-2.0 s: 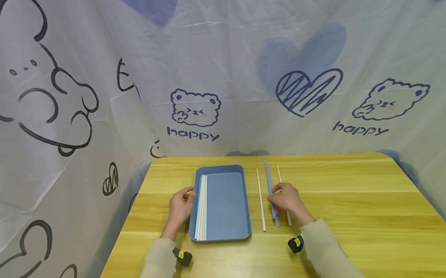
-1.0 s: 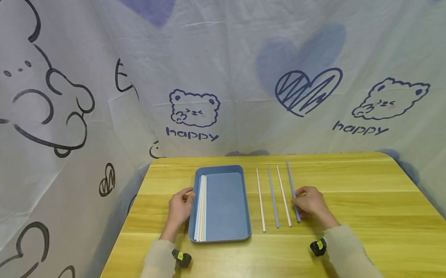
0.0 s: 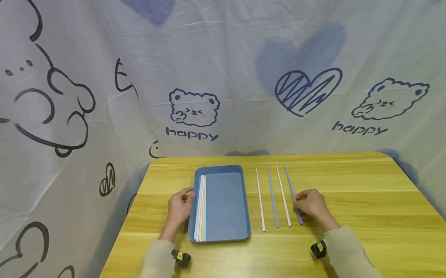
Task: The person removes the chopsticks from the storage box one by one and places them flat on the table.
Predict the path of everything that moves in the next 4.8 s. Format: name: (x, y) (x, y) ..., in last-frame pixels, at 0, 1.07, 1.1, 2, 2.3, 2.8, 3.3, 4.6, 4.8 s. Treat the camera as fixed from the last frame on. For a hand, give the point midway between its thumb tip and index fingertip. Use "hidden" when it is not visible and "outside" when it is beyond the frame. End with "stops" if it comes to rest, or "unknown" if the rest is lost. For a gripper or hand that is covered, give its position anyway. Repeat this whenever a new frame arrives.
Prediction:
right hand: (290, 200) (268, 189) (266, 189) (229, 194) (220, 198) (210, 208) (204, 213) (208, 215) (208, 216)

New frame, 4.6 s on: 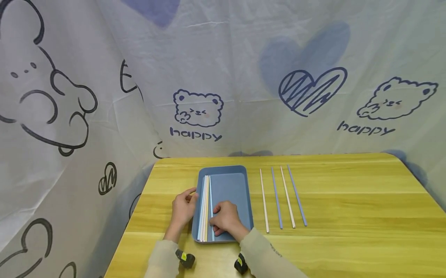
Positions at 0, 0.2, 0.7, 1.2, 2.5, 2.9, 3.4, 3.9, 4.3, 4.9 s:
light cyan chopstick: (211, 208) (212, 208) (214, 207) (219, 202) (270, 184) (288, 185) (302, 187) (306, 191) stops
right hand: (211, 215) (211, 216) (214, 215) (220, 209) (267, 191) (284, 190) (298, 193) (303, 196) (303, 199) (299, 195)

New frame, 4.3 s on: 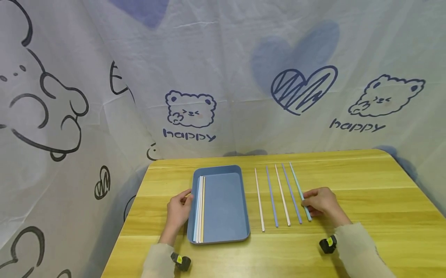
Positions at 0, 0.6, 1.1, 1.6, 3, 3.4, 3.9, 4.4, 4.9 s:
right hand: (297, 197) (293, 193) (267, 189) (239, 190) (210, 207) (206, 212) (203, 215) (202, 217) (206, 216)

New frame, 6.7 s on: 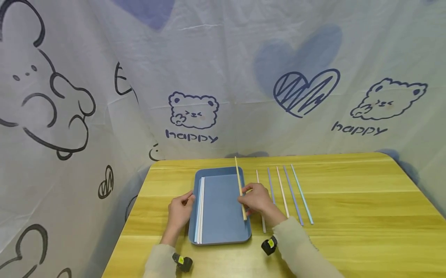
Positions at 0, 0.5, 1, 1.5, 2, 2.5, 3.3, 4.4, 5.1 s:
yellow chopstick: (240, 189) (266, 185) (292, 185) (310, 187) (312, 191) stops
right hand: (239, 194) (263, 190) (287, 189) (306, 190) (309, 194) (308, 196) (295, 189) (239, 192) (217, 204)

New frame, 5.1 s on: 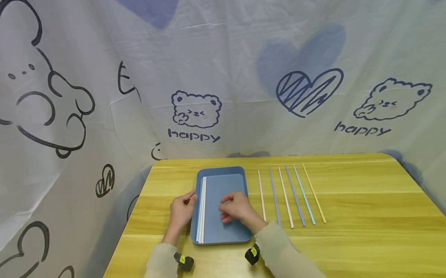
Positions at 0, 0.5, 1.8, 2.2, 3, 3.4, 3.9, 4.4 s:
white chopstick: (204, 209) (204, 209) (205, 209) (207, 209) (206, 209) (204, 209) (211, 208) (213, 207)
right hand: (219, 203) (209, 212) (205, 218) (207, 217) (209, 216) (208, 216) (211, 217) (212, 218)

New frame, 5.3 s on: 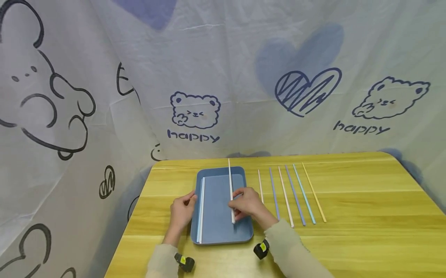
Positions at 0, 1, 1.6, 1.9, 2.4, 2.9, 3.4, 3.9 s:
white chopstick: (231, 191) (277, 184) (306, 185) (316, 187) (325, 191) stops
right hand: (229, 199) (273, 191) (302, 190) (313, 191) (321, 195) (322, 198) (322, 197) (301, 188)

